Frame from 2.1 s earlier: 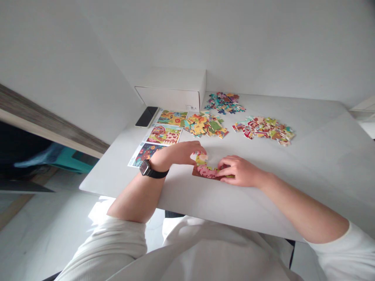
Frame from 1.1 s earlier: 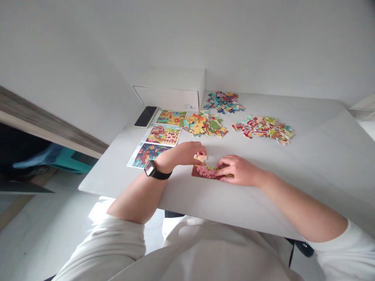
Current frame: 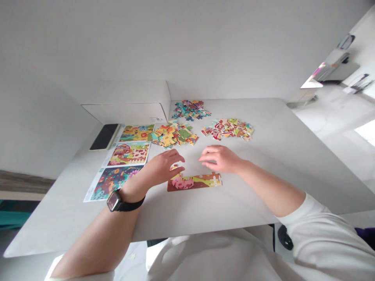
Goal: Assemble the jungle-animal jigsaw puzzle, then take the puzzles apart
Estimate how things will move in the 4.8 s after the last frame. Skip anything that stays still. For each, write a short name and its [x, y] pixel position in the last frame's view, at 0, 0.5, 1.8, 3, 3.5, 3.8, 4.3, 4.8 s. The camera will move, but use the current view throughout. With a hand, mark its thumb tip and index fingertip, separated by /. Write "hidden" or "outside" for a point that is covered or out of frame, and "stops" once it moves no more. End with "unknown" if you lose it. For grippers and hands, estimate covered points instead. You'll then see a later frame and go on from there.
fence-pattern puzzle piece: [247, 137] [247, 137] [257, 123] [211, 154] [209, 154] [211, 155] stops
left hand: [184, 168]/[184, 164] [183, 167]/[185, 163] [183, 167]/[184, 163] [204, 155]/[202, 159] [202, 154]/[198, 160] [203, 154]/[200, 160] stops
right hand: [203, 163]/[198, 163] [252, 122]/[251, 118] [258, 126]/[264, 125] [216, 159]/[220, 157] [215, 162]/[216, 146] [217, 162]/[214, 147] [218, 162]/[213, 148] [219, 162]/[212, 154]

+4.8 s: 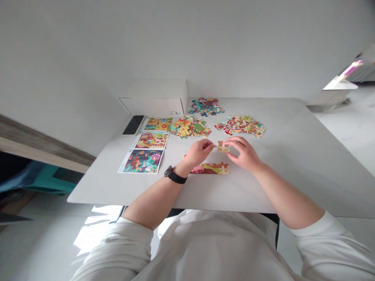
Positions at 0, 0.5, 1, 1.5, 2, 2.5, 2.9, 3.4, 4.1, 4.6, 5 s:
fence-pattern puzzle piece: [223, 147] [225, 145] [234, 142] [246, 148] [236, 169] [235, 169] stops
left hand: [214, 145]/[213, 149] [215, 150]/[216, 150] [217, 158]/[217, 155] [218, 163]/[219, 159] [220, 166]/[222, 164] [222, 169]/[225, 167] [221, 170]/[228, 170] [220, 172]/[226, 172] [220, 165]/[223, 163] [220, 164]/[223, 160] [219, 163]/[223, 160]
right hand: [228, 152]/[223, 145] [230, 151]/[225, 144] [238, 149]/[233, 141] [249, 154]/[244, 146] [240, 172]/[232, 169] [240, 172]/[232, 170] [238, 173]/[232, 171] [237, 173]/[231, 172] [261, 138]/[255, 132] [265, 132]/[261, 130] [260, 135]/[260, 131]

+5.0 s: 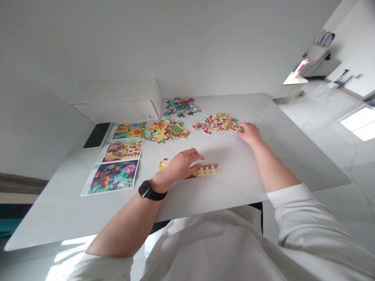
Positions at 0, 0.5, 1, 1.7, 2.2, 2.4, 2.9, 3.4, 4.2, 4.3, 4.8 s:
fence-pattern puzzle piece: [237, 129] [233, 130] [206, 145] [203, 149] [201, 148] [201, 147] [203, 147] [207, 147] [228, 164] [228, 164] [227, 167]
left hand: [201, 165]/[205, 160] [198, 160]/[202, 155] [195, 149]/[195, 151] [197, 150]/[196, 153] [196, 149]/[194, 154] [196, 149]/[193, 153] [197, 149]/[194, 153] [197, 152]/[197, 152] [211, 171]/[215, 167] [211, 172]/[216, 167] [210, 174]/[217, 170]
right hand: [237, 131]/[237, 127] [234, 128]/[236, 127] [211, 145]/[214, 142] [208, 149]/[210, 147] [209, 148]/[209, 142] [208, 153]/[207, 141] [208, 153]/[203, 144] [213, 151]/[205, 144] [233, 167]/[227, 163] [232, 167]/[226, 164] [230, 170]/[225, 168]

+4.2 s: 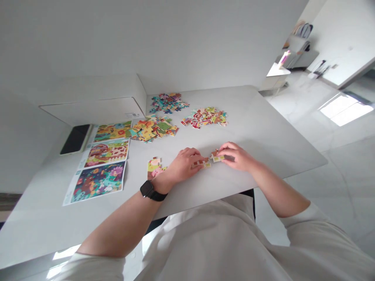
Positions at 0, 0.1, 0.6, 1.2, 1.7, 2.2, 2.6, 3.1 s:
left hand: [201, 165]/[206, 161] [202, 166]/[207, 161] [201, 168]/[208, 164] [202, 168]/[210, 164] [202, 169]/[210, 164] [201, 171]/[208, 166] [182, 162]/[186, 153] [154, 183]/[153, 168]
right hand: [223, 159]/[217, 156] [222, 160]/[216, 158] [221, 163]/[215, 161] stops

